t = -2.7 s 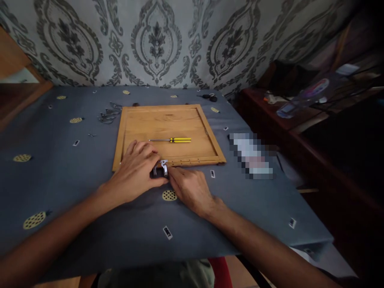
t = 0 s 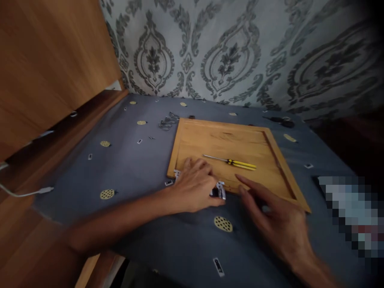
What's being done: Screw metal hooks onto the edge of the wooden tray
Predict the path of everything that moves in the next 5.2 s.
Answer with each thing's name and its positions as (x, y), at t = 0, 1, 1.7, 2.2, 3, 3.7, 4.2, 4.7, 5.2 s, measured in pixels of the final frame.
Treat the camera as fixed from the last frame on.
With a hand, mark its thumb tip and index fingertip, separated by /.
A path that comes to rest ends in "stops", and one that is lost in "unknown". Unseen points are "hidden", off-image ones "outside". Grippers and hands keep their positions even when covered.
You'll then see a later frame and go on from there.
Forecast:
small metal screw: (154, 138) (152, 137) (229, 171) (225, 179) (219, 182) stops
right hand: (242, 190)/(236, 176) (148, 139)/(149, 133) (231, 171)/(228, 169) (226, 182)/(224, 176) (223, 185)/(218, 185) (223, 186)/(217, 185) (224, 187)/(221, 179) (223, 185)/(216, 182) (222, 186)/(219, 182)

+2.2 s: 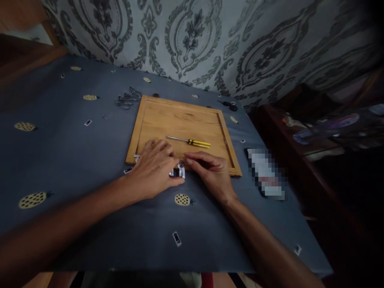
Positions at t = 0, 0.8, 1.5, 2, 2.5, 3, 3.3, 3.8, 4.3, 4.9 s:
right hand: (186, 160)/(184, 155) (183, 164)/(179, 165) (183, 165)/(178, 165) (184, 165)/(181, 158) (183, 164)/(177, 162) (182, 165)/(180, 161) (184, 163)/(182, 162) (183, 164)/(178, 163) (181, 164)/(179, 162) (181, 163)/(178, 165)

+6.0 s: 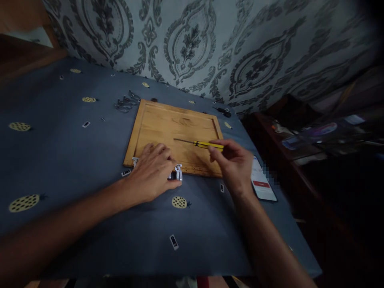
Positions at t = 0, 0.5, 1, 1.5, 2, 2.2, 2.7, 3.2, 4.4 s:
yellow and black screwdriver: (202, 144) (219, 153) (213, 153) (212, 154) (209, 153) (208, 153) (203, 146) (202, 144) (199, 146)
right hand: (206, 145)/(209, 142) (236, 142)/(232, 145) (228, 142)/(224, 146) (224, 146)/(222, 146) (212, 146)/(211, 144) (210, 146)/(211, 146) (206, 143)/(205, 130) (200, 143)/(200, 132) (196, 144)/(196, 134)

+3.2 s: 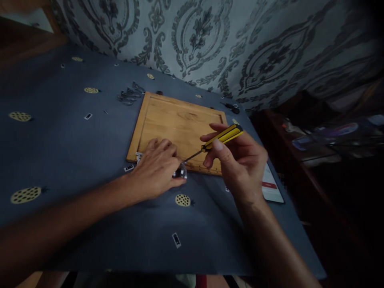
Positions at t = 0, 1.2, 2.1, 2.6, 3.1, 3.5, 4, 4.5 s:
yellow and black screwdriver: (214, 142) (211, 143) (231, 140) (234, 142) (233, 149) (190, 144) (193, 149) (193, 149)
left hand: (184, 180)/(176, 169) (185, 180)/(176, 169) (185, 178)/(179, 165) (185, 179)/(179, 166) (185, 179)/(180, 166) (187, 182)/(179, 165) (187, 183)/(177, 167) (186, 180)/(184, 159)
right hand: (211, 141)/(211, 128) (207, 141)/(207, 130) (216, 143)/(216, 144) (220, 143)/(217, 144) (223, 136)/(218, 146) (188, 145)/(186, 143) (144, 118)/(143, 122) (97, 115)/(99, 107)

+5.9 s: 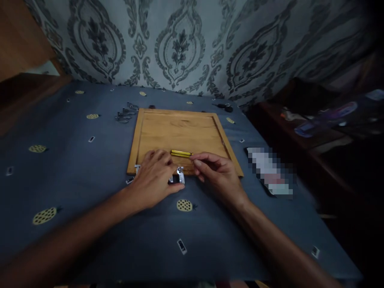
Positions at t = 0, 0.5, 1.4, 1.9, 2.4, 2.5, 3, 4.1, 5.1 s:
small metal screw: (192, 159) (184, 169) (186, 170) (183, 170) stops
right hand: (191, 160)/(188, 159) (182, 170)/(183, 168) (185, 169)/(186, 169) (183, 169)/(182, 171) (182, 170)/(180, 172) (182, 171)/(180, 172) (183, 171)/(180, 172) (193, 165)/(187, 162) (183, 171)/(180, 173)

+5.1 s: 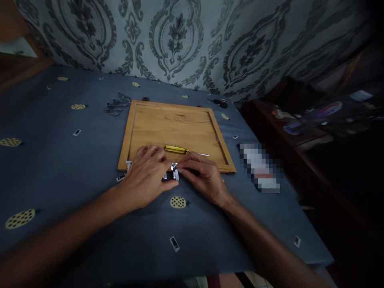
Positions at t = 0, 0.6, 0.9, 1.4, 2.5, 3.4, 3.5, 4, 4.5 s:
yellow and black screwdriver: (184, 151) (184, 151) (180, 145) (216, 141) (210, 145) (194, 145) (191, 145) (185, 143) (189, 142)
right hand: (178, 168)/(175, 170) (184, 157)/(178, 152) (186, 148)/(179, 145) (209, 138)/(214, 139) (201, 143)/(206, 147) (183, 149)/(191, 145) (182, 148)/(184, 143) (180, 146)/(186, 148) (184, 144)/(179, 140)

